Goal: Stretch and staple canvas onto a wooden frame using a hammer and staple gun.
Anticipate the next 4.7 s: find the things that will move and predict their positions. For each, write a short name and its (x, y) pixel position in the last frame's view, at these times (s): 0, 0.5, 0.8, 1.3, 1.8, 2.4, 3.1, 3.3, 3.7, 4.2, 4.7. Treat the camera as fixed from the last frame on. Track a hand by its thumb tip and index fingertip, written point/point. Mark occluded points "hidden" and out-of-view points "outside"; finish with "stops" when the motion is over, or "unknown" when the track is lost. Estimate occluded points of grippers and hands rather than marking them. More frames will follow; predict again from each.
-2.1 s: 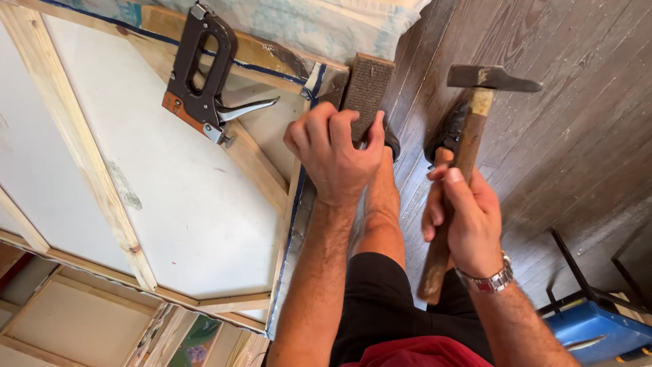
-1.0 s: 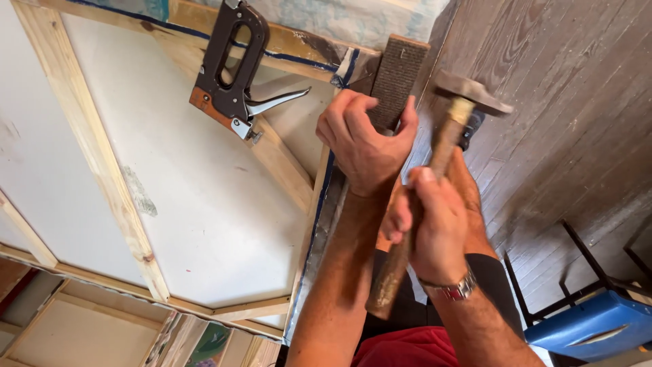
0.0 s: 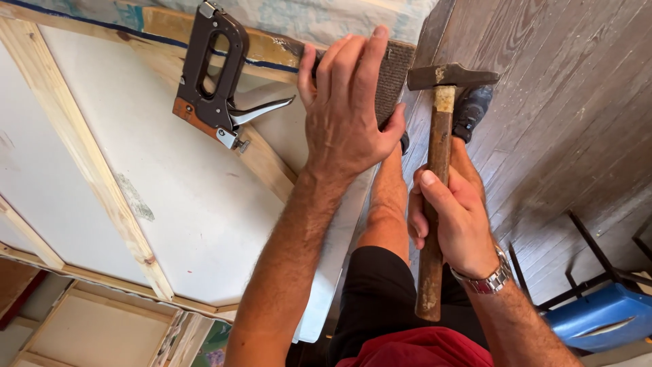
wooden-handled hammer: (438, 173) (445, 168) (457, 169) (440, 184) (426, 240) (404, 314) (346, 353) (333, 356) (317, 364) outside (310, 360)
brown ribbed wooden block: (392, 82) (385, 85) (384, 79) (385, 82) (318, 233) (283, 312) (303, 337) (303, 337) (296, 343) stops
left hand: (401, 108)/(379, 35) (380, 140)/(373, 36) (371, 130)/(369, 34) (368, 134)/(378, 39) unknown
right hand: (423, 172)/(422, 201) (434, 170)/(427, 192) (443, 168)/(432, 183) (430, 179)/(408, 188) (420, 236)/(411, 246) (396, 314)/(397, 329) (342, 357)/(336, 349) (330, 360)/(327, 351) (315, 366)/(310, 356) outside/(318, 362) (308, 361)/(302, 355)

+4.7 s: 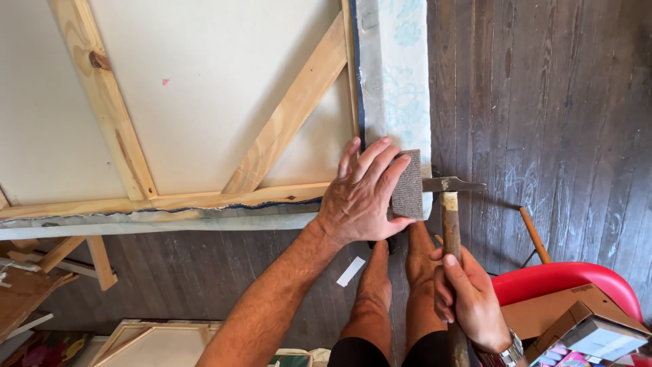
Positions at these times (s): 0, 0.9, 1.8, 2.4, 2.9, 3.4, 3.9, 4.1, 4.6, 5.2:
wooden-handled hammer: (453, 260) (473, 263) (489, 272) (488, 263) (472, 288) (462, 259) (438, 182) (431, 180) (424, 176) (605, 130)
brown ribbed wooden block: (407, 185) (407, 181) (406, 184) (407, 181) (398, 199) (398, 263) (391, 205) (390, 204) (386, 201) (488, 194)
left hand: (413, 220)/(406, 158) (406, 212)/(404, 157) (408, 215)/(405, 164) (409, 219)/(406, 163) (419, 241)/(385, 177) (420, 297)/(371, 244) (395, 215)/(359, 179) (393, 216)/(360, 181) (390, 212)/(356, 174) (489, 209)/(474, 193)
right hand: (450, 259)/(432, 260) (471, 263)/(450, 262) (480, 271)/(465, 279) (477, 258)/(461, 266) (466, 285)/(453, 291) (425, 267)/(447, 259) (406, 200)/(427, 190) (402, 202)/(424, 192) (397, 195)/(420, 187) (581, 164)/(581, 160)

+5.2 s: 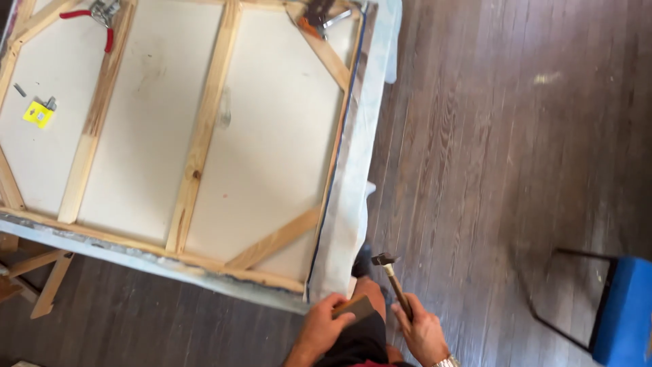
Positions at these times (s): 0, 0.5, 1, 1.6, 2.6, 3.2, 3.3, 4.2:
wooden-handled hammer: (400, 294) (359, 92) stops
brown ribbed wooden block: (354, 309) (351, 142) (391, 63) (378, 19) (388, 23) (412, 30) (405, 43) (436, 81)
large canvas on braced wooden frame: (158, 117) (158, 117) (158, 117) (158, 117) (158, 117) (158, 117) (158, 117) (172, 122)
left hand: (351, 316)/(348, 307) (350, 147)/(345, 143) (394, 60)/(383, 58) (382, 20)/(366, 28) (384, 5)/(363, 31) (364, 133)/(360, 134) (359, 146)/(353, 144) (355, 161)/(350, 153)
right hand: (393, 307)/(397, 306) (365, 110)/(363, 97) (398, 68)/(393, 65) (379, 20)/(380, 21) (383, 25)/(381, 24) (402, 13)/(400, 24) (383, 29)/(392, 50) (400, 77)/(423, 84)

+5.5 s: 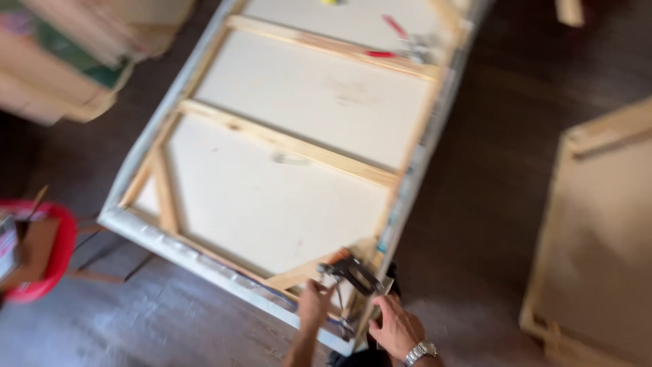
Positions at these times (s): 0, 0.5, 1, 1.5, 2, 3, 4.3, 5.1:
wooden-handled hammer: (328, 285) (381, 223) (437, 157) (541, 11) outside outside (334, 36) (334, 36)
brown ribbed wooden block: (383, 296) hidden hidden hidden hidden outside outside outside
brown and orange staple gun: (351, 272) (405, 211) (458, 152) (531, 59) outside outside outside outside
left hand: (335, 285)/(323, 292) (375, 240)/(360, 239) (449, 164)/(435, 160) (553, 12)/(546, 9) outside outside outside outside

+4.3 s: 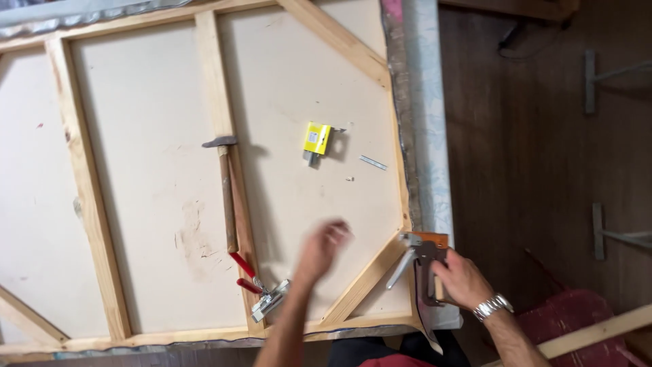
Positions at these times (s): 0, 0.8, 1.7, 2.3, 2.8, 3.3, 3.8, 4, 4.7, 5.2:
brown ribbed wooden block: (440, 285) (433, 201) (433, 191) stops
brown and orange staple gun: (427, 265) (357, 316) outside outside (471, 166) (427, 105) stops
left hand: (346, 236)/(344, 225) (358, 332)/(352, 333) outside outside (479, 350)/(473, 346) (494, 335)/(487, 327) (443, 318)/(424, 330) (424, 314)/(421, 316) (443, 324)/(437, 325) (418, 318)/(418, 319)
right hand: (435, 264)/(450, 271) (457, 172)/(441, 184) outside outside (477, 169)/(471, 165) (433, 110)/(449, 105) (445, 219)/(437, 214) (427, 288)/(409, 293) (425, 292)/(417, 297) (418, 306)/(414, 302)

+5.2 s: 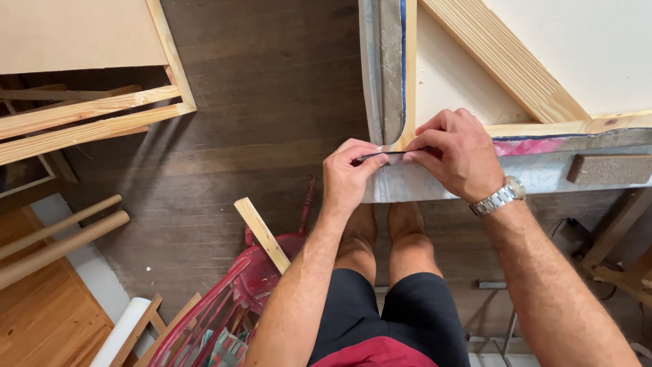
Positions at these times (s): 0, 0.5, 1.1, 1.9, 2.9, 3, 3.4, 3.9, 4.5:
brown and orange staple gun: outside outside outside outside outside outside (515, 224) (412, 190) (411, 185)
left hand: (389, 155)/(382, 155) (395, 160)/(380, 157) (391, 154)/(379, 157) (405, 162)/(379, 165) (396, 165)/(382, 157) (395, 164)/(379, 155) (399, 167)/(385, 153) stops
right hand: (406, 154)/(412, 149) (399, 159)/(414, 151) (398, 148)/(414, 153) (477, 140)/(481, 125) outside outside (479, 234)/(489, 201) (417, 210)/(434, 201) (425, 204)/(435, 206)

